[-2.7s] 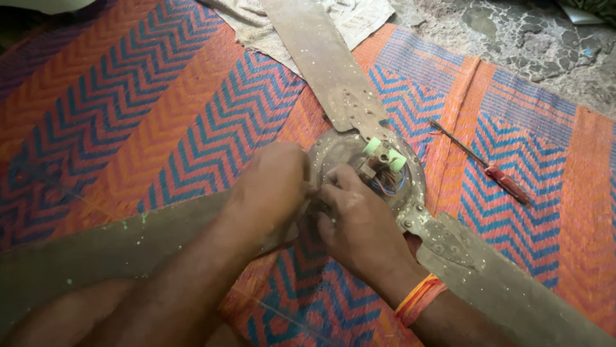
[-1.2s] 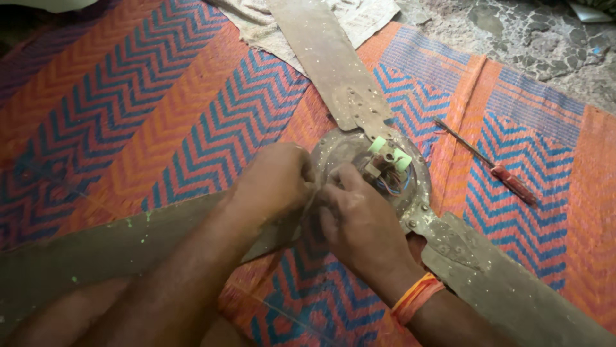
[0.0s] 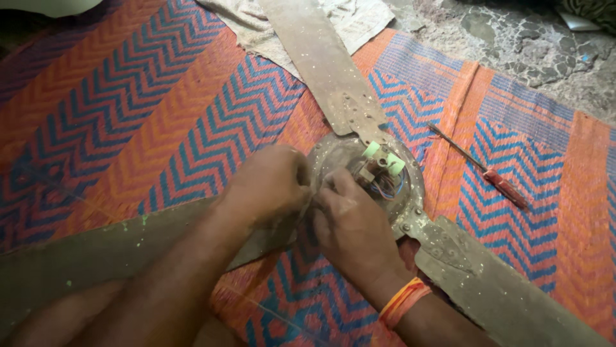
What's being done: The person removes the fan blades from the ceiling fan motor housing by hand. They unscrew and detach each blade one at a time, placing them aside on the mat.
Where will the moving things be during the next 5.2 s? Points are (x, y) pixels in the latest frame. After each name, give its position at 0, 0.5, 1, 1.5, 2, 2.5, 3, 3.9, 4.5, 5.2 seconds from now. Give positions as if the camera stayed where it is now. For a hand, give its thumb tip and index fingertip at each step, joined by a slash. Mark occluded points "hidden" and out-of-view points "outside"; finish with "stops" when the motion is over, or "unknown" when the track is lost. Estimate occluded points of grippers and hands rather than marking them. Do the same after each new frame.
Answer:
dusty brown metal fan blade: (320, 61) (320, 61) (315, 45) (315, 45) (317, 46) (316, 46) (318, 44) (311, 9) (305, 6) (336, 23)
left hand: (302, 190)/(298, 188) (329, 143)/(314, 114) (330, 132)/(333, 120) (327, 137)/(322, 137) (333, 136)/(326, 135) (340, 126)/(328, 120) (358, 120)/(350, 126) (313, 36)/(319, 43) (296, 30)/(304, 38) (366, 99)/(362, 98)
right hand: (313, 209)/(317, 203) (394, 116)/(393, 105) (356, 105)/(386, 81) (350, 103)/(359, 103) (355, 96)/(371, 87) (351, 103)/(371, 74) (371, 109)/(366, 96) (385, 118)/(373, 107) (396, 130)/(391, 125) (380, 58)/(366, 62)

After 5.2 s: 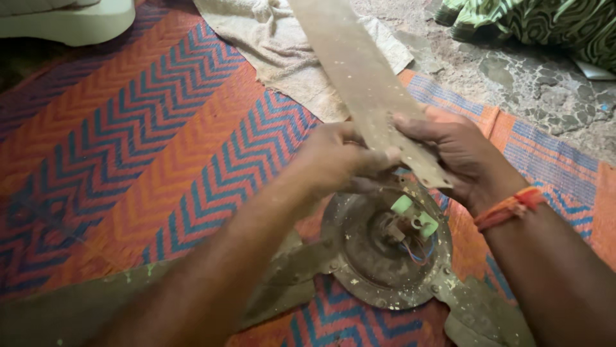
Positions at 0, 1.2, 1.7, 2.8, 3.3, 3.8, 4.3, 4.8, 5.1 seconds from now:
dusty brown metal fan blade: (358, 77) (392, 94) (404, 87) (357, 80) (357, 67) (350, 65) (355, 56) (351, 57) (347, 59)
left hand: (390, 158)/(384, 154) (307, 227)/(335, 184) (324, 127)/(339, 130) (337, 135)/(347, 144) (336, 113)/(343, 127) (332, 107)/(339, 123) (330, 101)/(337, 116) (331, 104)/(330, 121) (323, 103)/(325, 116)
right hand: (404, 116)/(387, 116) (435, 145)/(420, 127) (440, 125)/(422, 114) (416, 201)/(408, 179) (382, 160)/(385, 148) (287, 186)/(297, 151) (305, 196)/(308, 184) (279, 212)/(305, 187) (313, 170)/(326, 160)

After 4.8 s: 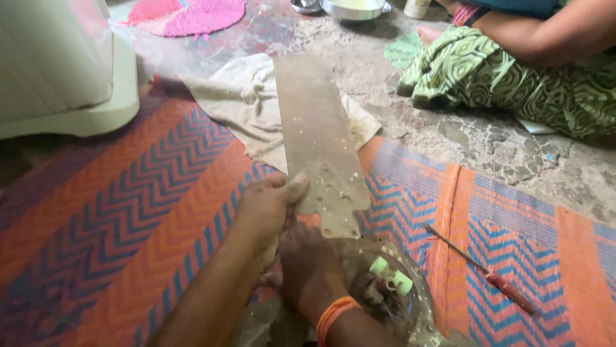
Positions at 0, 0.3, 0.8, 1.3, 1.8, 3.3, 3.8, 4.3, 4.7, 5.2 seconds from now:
dusty brown metal fan blade: (319, 140) (315, 140) (313, 134) (317, 140) (344, 165) (359, 164) (357, 159) stops
left hand: (305, 178)/(305, 192) (298, 176)/(301, 187) (296, 171)/(301, 178) (300, 178)/(306, 188) (337, 209)/(347, 217) (348, 201)/(341, 219) (351, 221)/(345, 226) (352, 213)/(343, 223) (347, 207)/(338, 215) (350, 217)/(341, 224)
right hand: (265, 278)/(290, 250) (297, 232)/(309, 220) (348, 207)/(349, 213) (384, 245)/(367, 239) (393, 236)/(378, 227) (397, 221)/(386, 224) (383, 216)/(377, 220) stops

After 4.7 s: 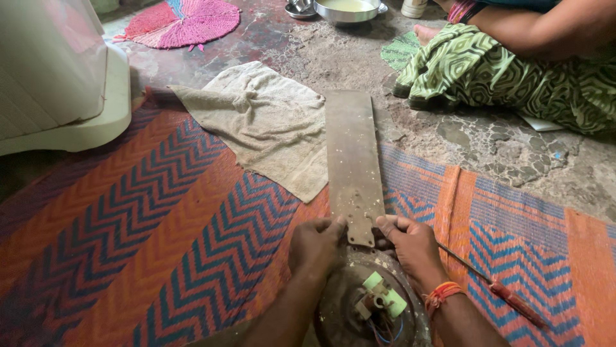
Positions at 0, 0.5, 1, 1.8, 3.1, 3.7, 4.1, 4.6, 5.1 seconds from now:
left hand: (343, 219)/(334, 227) (346, 230)/(337, 237) (348, 232)/(335, 237) (348, 243)/(348, 234) (368, 268)/(369, 257) (369, 265)/(370, 260) (367, 264)/(369, 257) (356, 261)/(367, 257) (368, 262)/(370, 256)
right hand: (381, 221)/(375, 225) (381, 224)/(377, 228) (384, 225)/(379, 227) (388, 238)/(385, 233) (380, 251)/(379, 243) (375, 255)/(380, 247) (374, 252)/(377, 245) stops

